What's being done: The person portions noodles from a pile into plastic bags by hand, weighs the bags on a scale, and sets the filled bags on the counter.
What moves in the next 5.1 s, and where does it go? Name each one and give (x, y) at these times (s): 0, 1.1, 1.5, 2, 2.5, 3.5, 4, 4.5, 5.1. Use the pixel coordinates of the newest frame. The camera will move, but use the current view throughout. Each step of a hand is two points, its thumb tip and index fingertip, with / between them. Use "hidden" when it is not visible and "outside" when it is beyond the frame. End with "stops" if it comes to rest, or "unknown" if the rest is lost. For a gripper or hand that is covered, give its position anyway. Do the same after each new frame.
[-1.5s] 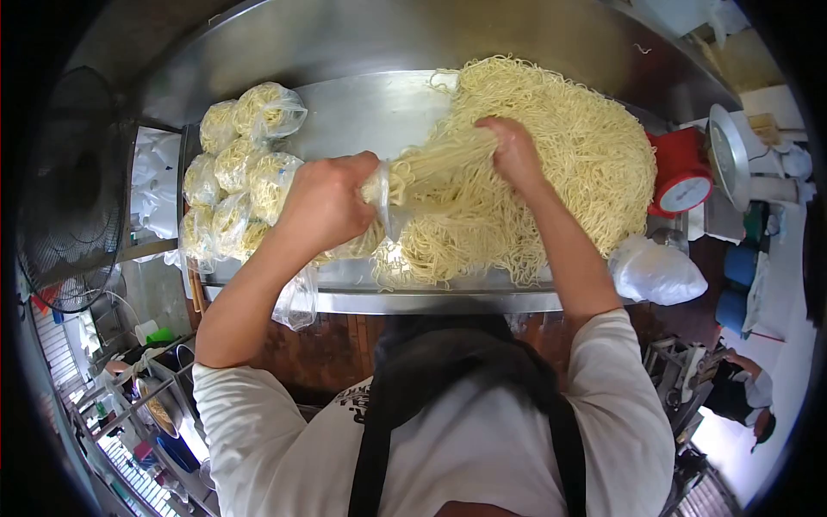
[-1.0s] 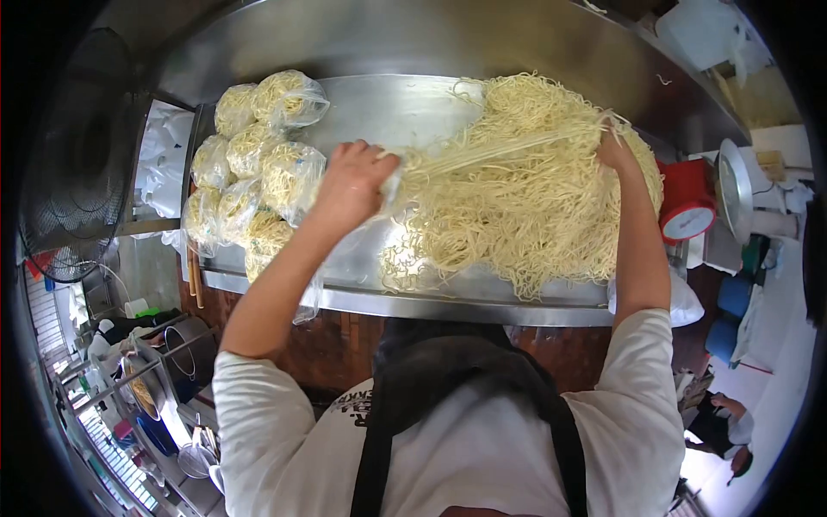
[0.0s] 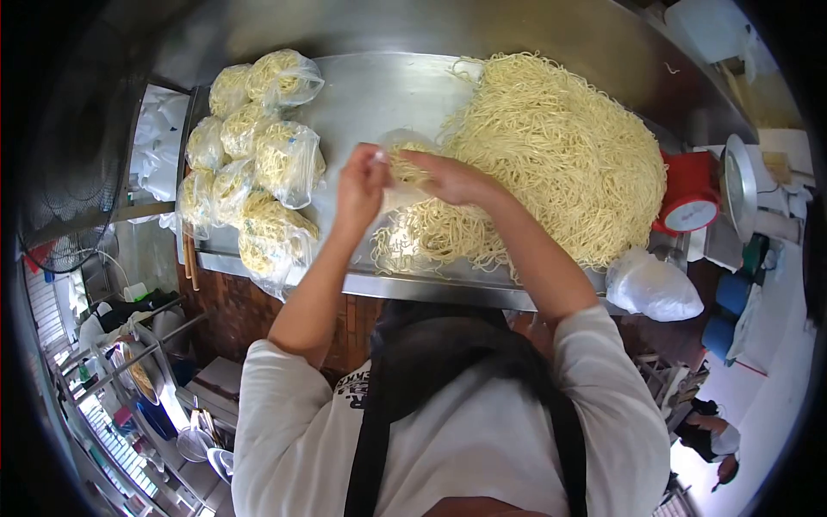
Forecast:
clear plastic bag of noodles: (403, 174) (380, 220) (373, 200) (358, 200) (358, 200) (369, 188) (383, 191) (702, 233) (775, 251)
left hand: (392, 161)/(387, 158) (395, 198)/(387, 178) (351, 192)/(366, 163) unknown
right hand: (421, 181)/(408, 165) (496, 101)/(500, 89) (526, 116)/(511, 89) (474, 162)/(462, 132) (468, 169)/(458, 138) (388, 189)/(372, 169) (405, 160)/(413, 143) (764, 212)/(763, 186) (774, 255)/(774, 246)

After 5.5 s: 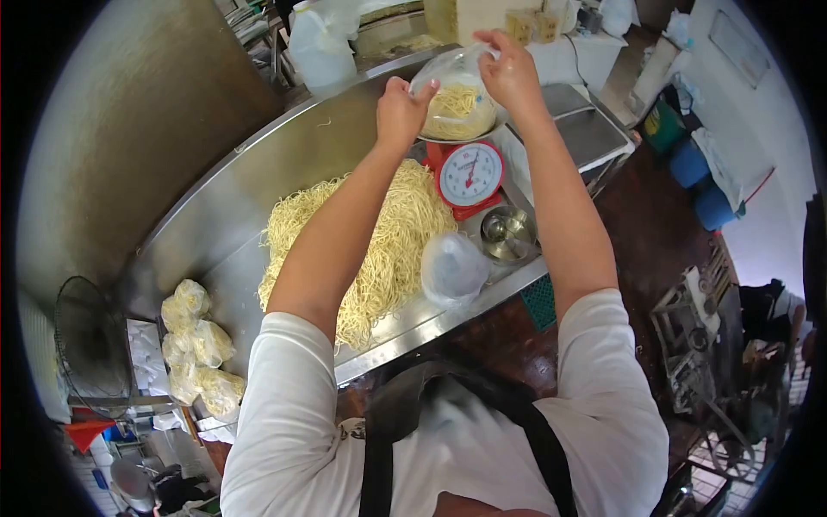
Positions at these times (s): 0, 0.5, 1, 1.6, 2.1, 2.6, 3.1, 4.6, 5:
clear plastic bag of noodles: (455, 103) (455, 106) (237, 273) (253, 346) (263, 368) (263, 368) (263, 368) (255, 363) (246, 362)
handful of yellow noodles: hidden hidden hidden (267, 289) (165, 264) (213, 263) (243, 181) (233, 327) (254, 355)
left hand: (428, 85)/(409, 91) (421, 98)/(420, 99) (195, 224)/(209, 223) (225, 328)/(232, 332) (223, 307)/(218, 298) (200, 271)/(197, 258) (248, 292)/(255, 290) (233, 357)/(238, 359) (220, 352)/(228, 358)
right hand: (468, 65)/(479, 37) (477, 99)/(493, 85) (268, 221)/(271, 219) (264, 278)/(262, 273) (146, 242)/(148, 235) (218, 278)/(209, 254) (221, 182)/(220, 186) (235, 327)/(230, 318) (259, 360)/(258, 358)

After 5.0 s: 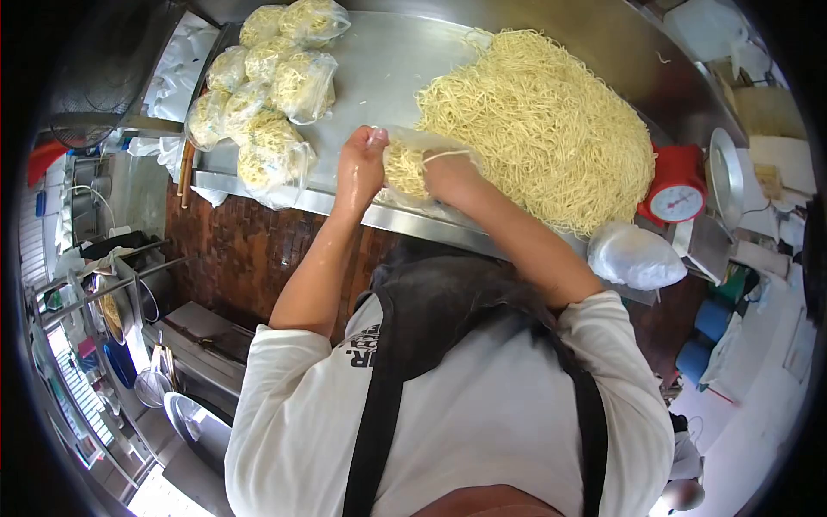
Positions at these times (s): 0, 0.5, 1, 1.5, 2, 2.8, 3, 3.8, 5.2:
clear plastic bag of noodles: (411, 168) (408, 172) (387, 173) (181, 185) (225, 156) hidden hidden hidden (214, 155)
clear plastic bag of noodles: hidden hidden hidden hidden hidden hidden (668, 285) (676, 281) (376, 118)
left hand: (377, 127)/(381, 142) (366, 135)/(372, 150) (352, 139)/(360, 154) (114, 165)/(126, 165) (205, 130)/(201, 126) unknown
right hand: (427, 178)/(419, 170) (452, 161)/(456, 151) (392, 137)/(392, 98) (282, 142)/(259, 115) (541, 179)/(539, 165) (682, 298)/(691, 295) (686, 293)/(696, 288) (713, 290)/(711, 288) outside

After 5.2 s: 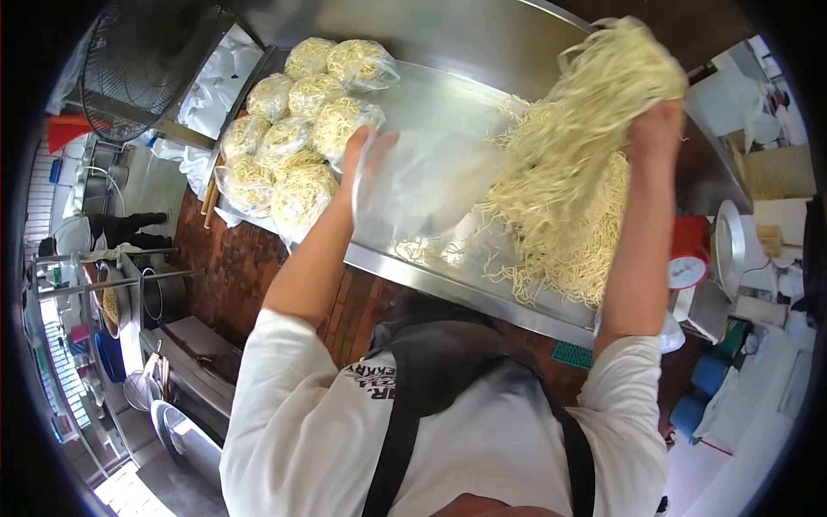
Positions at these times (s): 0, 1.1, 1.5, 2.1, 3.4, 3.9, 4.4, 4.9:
clear plastic bag of noodles: (424, 185) (454, 167) (458, 175) (478, 176) (447, 177) (473, 184) (490, 192) (469, 201)
large bunch of yellow noodles: (607, 97) (465, 186) (452, 176) hidden hidden hidden hidden hidden
left hand: (391, 134)/(380, 145) (443, 196)/(438, 195) (492, 221)/(487, 217) (479, 194)/(488, 174) (462, 215)/(457, 196) (462, 164)/(464, 166) (503, 185)/(502, 189) (501, 221)/(512, 196)
right hand: (631, 82)/(630, 65) (482, 211)/(479, 185) (461, 165)/(457, 148) (519, 215)/(535, 173) (477, 202)/(472, 190) (484, 203)/(481, 178) (486, 203)/(480, 186) (538, 243)/(539, 218)

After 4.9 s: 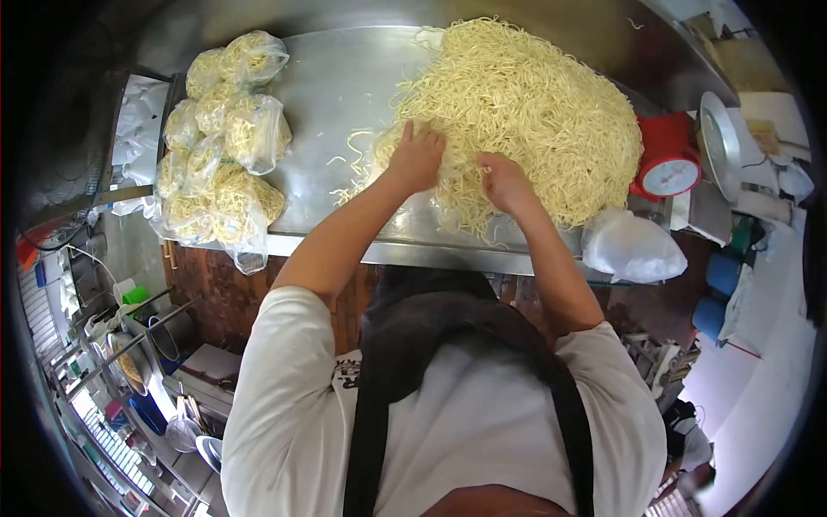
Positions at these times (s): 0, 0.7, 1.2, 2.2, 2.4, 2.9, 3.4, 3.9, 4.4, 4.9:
clear plastic bag of noodles: (394, 158) (342, 223) (355, 177) (374, 172) (366, 175) (377, 174) (367, 184) (375, 205) (734, 152) (740, 173)
left hand: (437, 168)/(441, 137) (349, 195)/(354, 176) (352, 172)/(347, 148) (337, 160)/(334, 160) (334, 144)/(330, 147) (353, 153)/(359, 151) (343, 191)/(345, 190) (324, 194)/(325, 187) (786, 133)/(776, 124) (772, 159)/(765, 150)
right hand: (484, 182)/(478, 153) (495, 98)/(492, 86) (489, 105)/(487, 93) (412, 184)/(416, 168) (377, 185)/(380, 177) (402, 189)/(401, 175) (449, 151)/(455, 132) (431, 178)/(420, 166) (803, 245)/(804, 224) (729, 305)/(733, 290)

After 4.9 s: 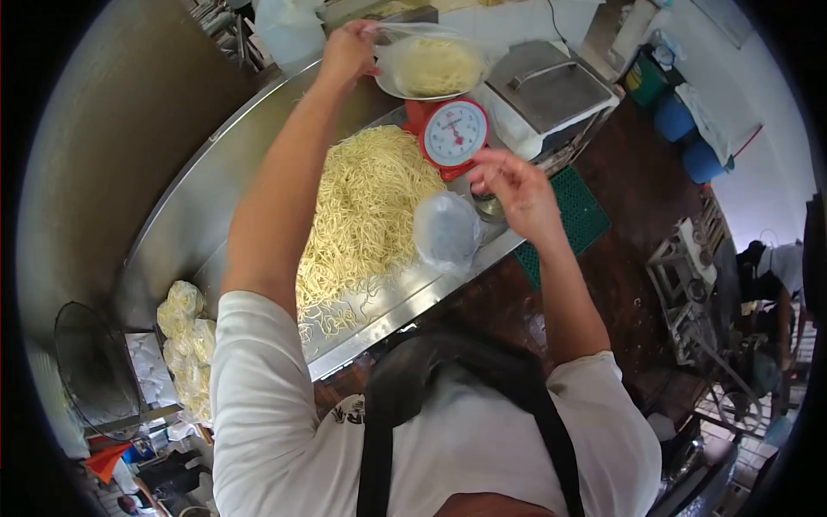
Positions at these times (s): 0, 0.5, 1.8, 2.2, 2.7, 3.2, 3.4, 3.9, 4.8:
clear plastic bag of noodles: (433, 65) (434, 66) (300, 132) (177, 338) (209, 274) stops
left hand: (378, 31)/(382, 34) (419, 38)/(390, 32) (150, 123)/(172, 118) (118, 285)/(125, 280) (176, 314)/(175, 311) (172, 346)/(171, 346) (175, 371)/(173, 370) (181, 398)/(180, 397) (271, 321)/(273, 314)
right hand: (488, 170)/(478, 155) (517, 200)/(506, 191) (431, 233)/(423, 225) (311, 275)/(306, 265) (262, 329)/(261, 318) (267, 330)/(266, 317) (265, 330)/(263, 318) (263, 334)/(259, 322) (435, 219)/(447, 207)

